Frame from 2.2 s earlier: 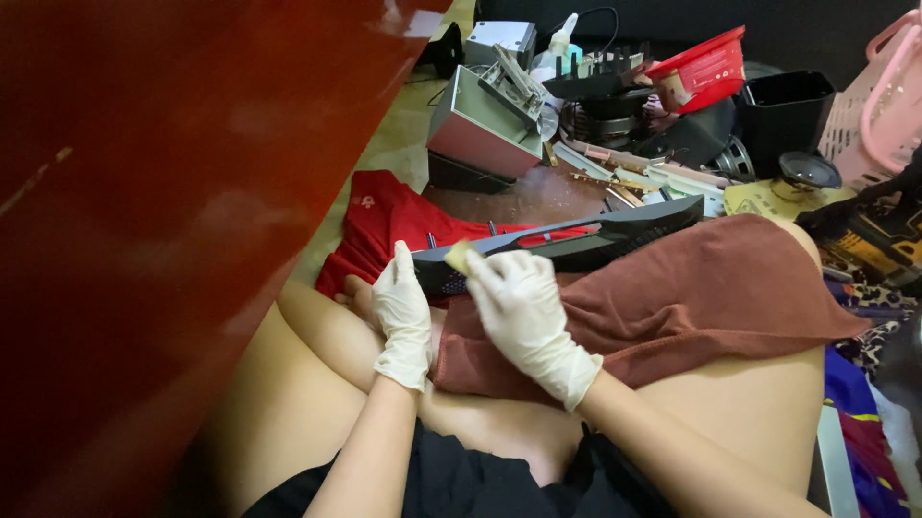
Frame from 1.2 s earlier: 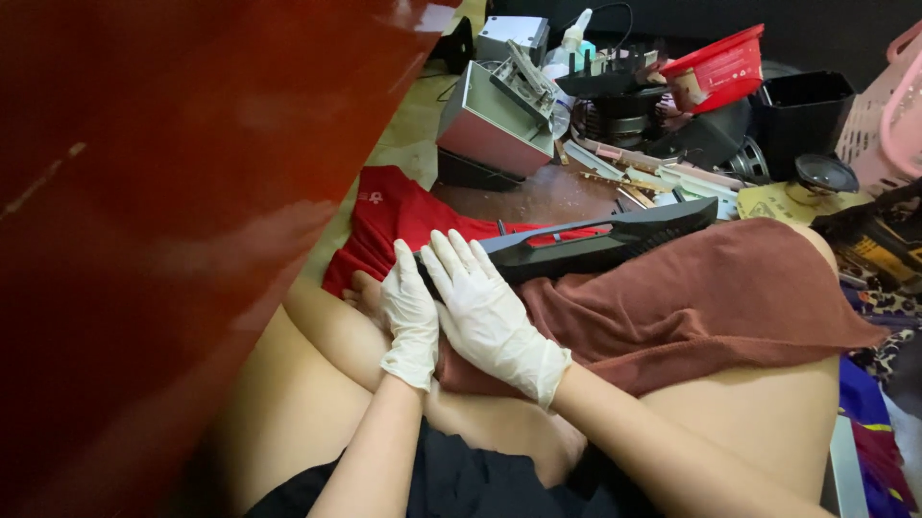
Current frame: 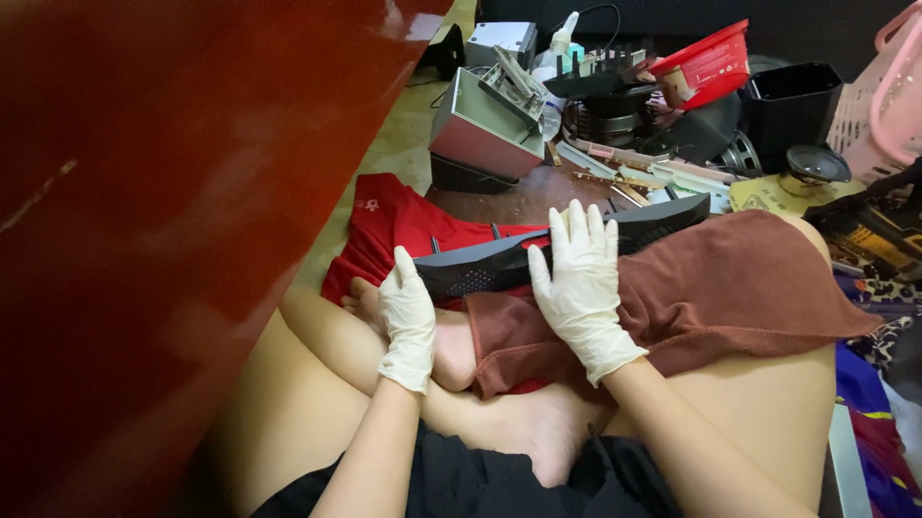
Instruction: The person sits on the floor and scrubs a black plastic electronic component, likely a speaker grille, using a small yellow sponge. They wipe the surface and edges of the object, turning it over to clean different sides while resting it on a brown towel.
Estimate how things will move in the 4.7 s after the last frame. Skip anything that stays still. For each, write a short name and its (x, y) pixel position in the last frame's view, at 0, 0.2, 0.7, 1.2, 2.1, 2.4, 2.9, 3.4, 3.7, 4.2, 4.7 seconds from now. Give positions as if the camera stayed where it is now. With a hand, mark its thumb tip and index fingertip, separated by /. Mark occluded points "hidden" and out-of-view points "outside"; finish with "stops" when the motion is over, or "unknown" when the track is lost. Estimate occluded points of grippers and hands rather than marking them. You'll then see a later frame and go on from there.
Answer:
small thin yellow sponge: hidden hidden hidden hidden (468, 247) (505, 225) (484, 245) hidden hidden hidden hidden
left hand: (400, 252)/(418, 277) (407, 240)/(385, 273) (402, 246)/(417, 253) (416, 241)/(431, 270) (417, 237)/(427, 260) (413, 239)/(427, 265) (413, 240)/(427, 266) (413, 240)/(422, 262) (413, 243)/(423, 263) (412, 239)/(425, 262) (414, 239)/(416, 254)
right hand: (531, 251)/(552, 210) (514, 260)/(522, 216) (454, 310)/(434, 264) (454, 300)/(437, 256) (468, 295)/(441, 253) (492, 274)/(484, 222) (472, 292)/(459, 250) (475, 291)/(467, 241) (470, 296)/(466, 246) (496, 262)/(494, 223) (477, 278)/(479, 231)

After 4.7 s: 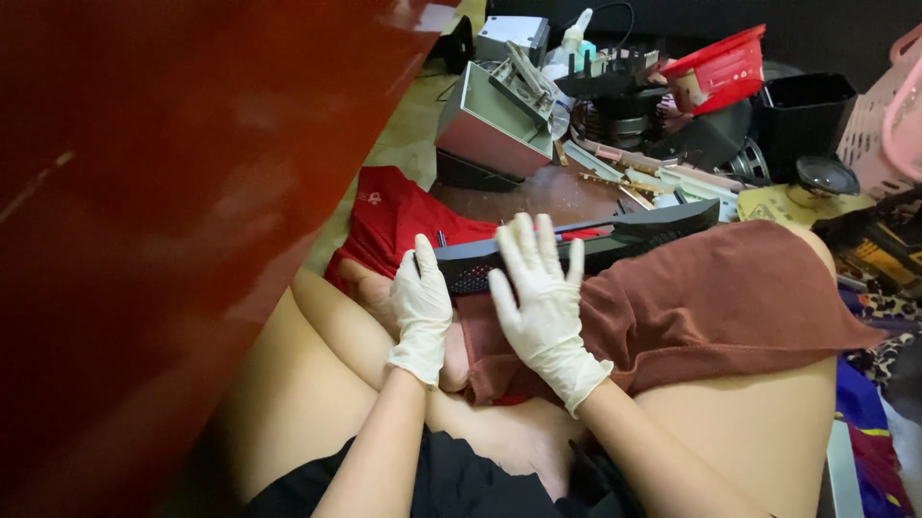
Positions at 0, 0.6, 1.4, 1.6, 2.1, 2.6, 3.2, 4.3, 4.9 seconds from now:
small thin yellow sponge: hidden hidden hidden hidden (487, 240) (535, 228) hidden (614, 209) (607, 216)
left hand: (426, 236)/(426, 252) (427, 236)/(433, 252) (426, 234)/(438, 259) (428, 235)/(436, 257) (429, 236)/(430, 253) (426, 237)/(436, 260) (427, 237)/(440, 263) (423, 239)/(434, 272) (425, 240)/(435, 263)
right hand: (489, 279)/(493, 231) (491, 280)/(492, 231) (501, 290)/(494, 231) (496, 288)/(485, 240) (482, 301)/(472, 241) (525, 274)/(524, 222) (456, 291)/(444, 245) (603, 226)/(599, 201) (605, 235)/(593, 213)

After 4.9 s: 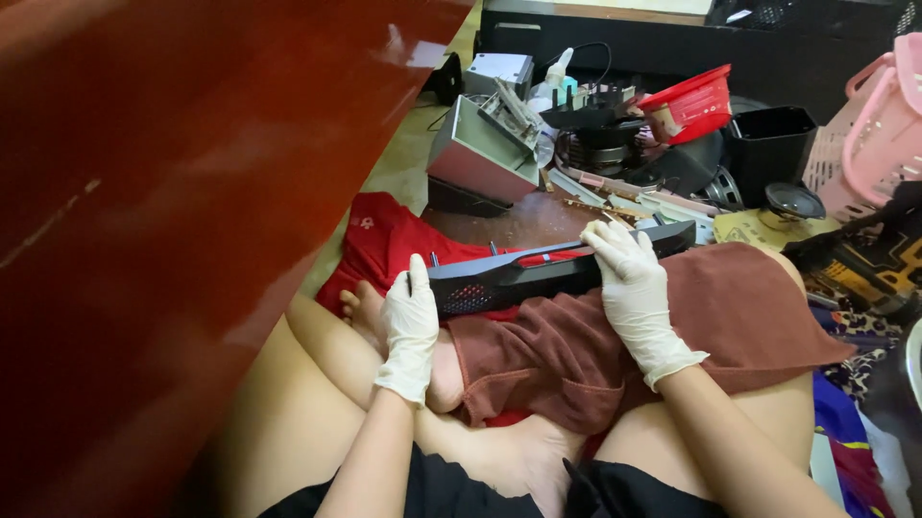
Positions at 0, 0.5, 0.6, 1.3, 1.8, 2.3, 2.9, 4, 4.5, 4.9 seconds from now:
small thin yellow sponge: (592, 232) (608, 224) (609, 224) (615, 230) (590, 231) (630, 221) (550, 242) (648, 222) (530, 255) (576, 231)
left hand: (420, 259)/(429, 281) (421, 261)/(396, 242) (444, 265)/(412, 232) (484, 285)/(465, 249) stops
right hand: (592, 250)/(579, 229) (607, 243)/(593, 224) (607, 244)/(594, 223) (587, 255)/(598, 228) (581, 254)/(578, 234) (605, 248)/(616, 220) (549, 267)/(538, 248) (629, 237)/(635, 216) (541, 273)/(522, 261) (581, 249)/(569, 238)

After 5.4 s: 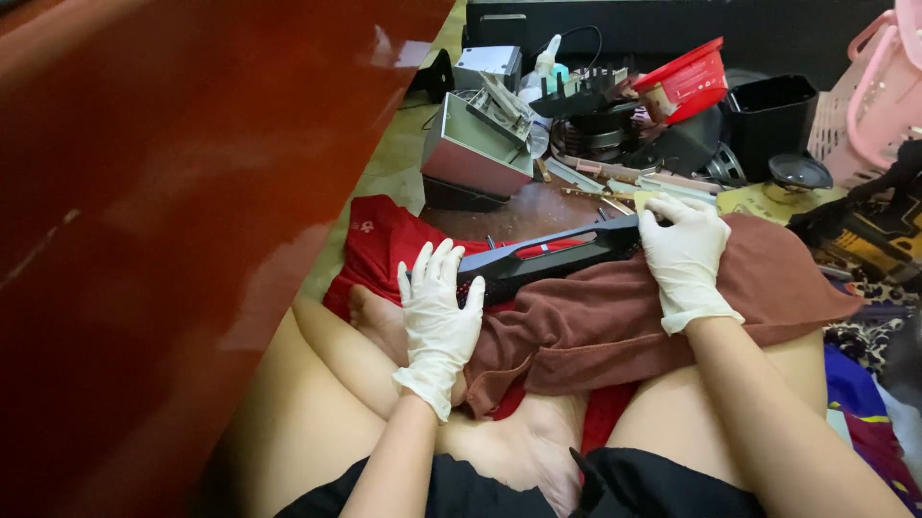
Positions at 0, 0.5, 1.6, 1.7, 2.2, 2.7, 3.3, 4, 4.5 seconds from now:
small thin yellow sponge: (648, 204) (649, 209) (656, 213) (636, 223) (645, 218) (649, 216) (657, 214) (637, 228) (647, 218)
right hand: (642, 214)/(646, 200) (646, 219)/(659, 165) (664, 211)/(671, 194) (651, 218)/(655, 200) (651, 215)/(657, 201) (655, 211)/(660, 198) (672, 207)/(676, 197) (650, 216)/(649, 206) (659, 208)/(658, 196)

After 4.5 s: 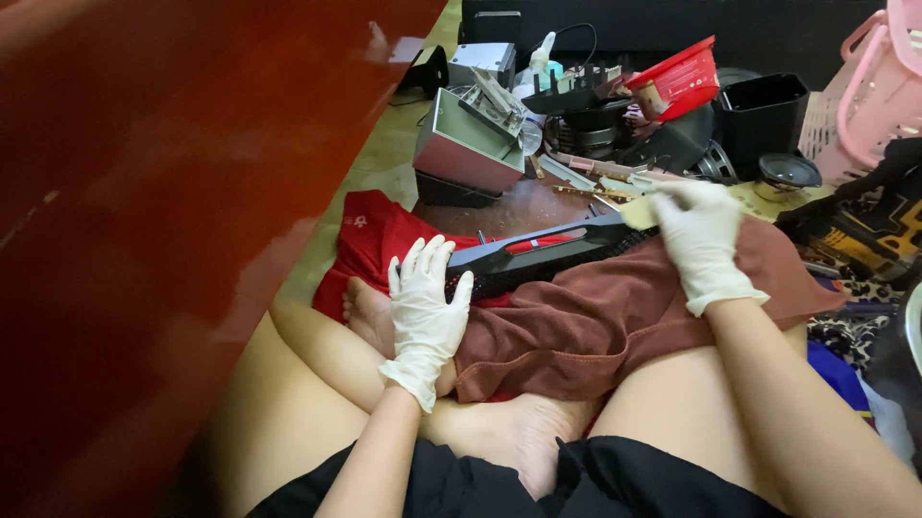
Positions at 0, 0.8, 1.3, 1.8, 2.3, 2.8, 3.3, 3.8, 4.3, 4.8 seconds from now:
small thin yellow sponge: (641, 211) (650, 207) (668, 197) (666, 202) (640, 209) (632, 216) (622, 223) (634, 212) (651, 201) (665, 203)
right hand: (654, 202)/(653, 189) (670, 195)/(673, 185) (681, 188)/(681, 179) (674, 193)/(675, 182) (653, 198)/(653, 189) (650, 204)/(650, 196) (641, 205)/(640, 195) (650, 196)/(648, 191) (662, 192)/(660, 186) (679, 192)/(679, 184)

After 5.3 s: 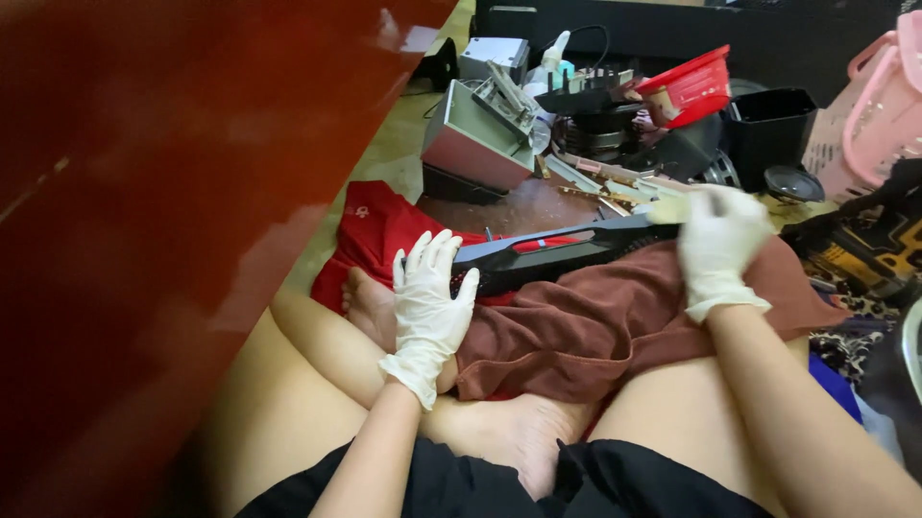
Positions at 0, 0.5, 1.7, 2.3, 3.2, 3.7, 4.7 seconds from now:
black plastic speaker grille panel: (559, 252) (562, 252) (583, 218) (558, 242) (546, 246) stops
small thin yellow sponge: (668, 210) (666, 199) (743, 199) (708, 245) (692, 261) (698, 254) (703, 253)
left hand: (474, 276)/(460, 238) (471, 265)/(464, 245) (498, 191)/(490, 177) (473, 232)/(466, 224) (678, 481)/(675, 450) (690, 450)/(688, 432) (694, 386)/(705, 357)
right hand: (690, 198)/(691, 188) (693, 188)/(697, 176) (779, 184)/(777, 179) (733, 229)/(727, 224) (714, 243)/(711, 233) (721, 236)/(715, 227) (710, 233)/(718, 226)

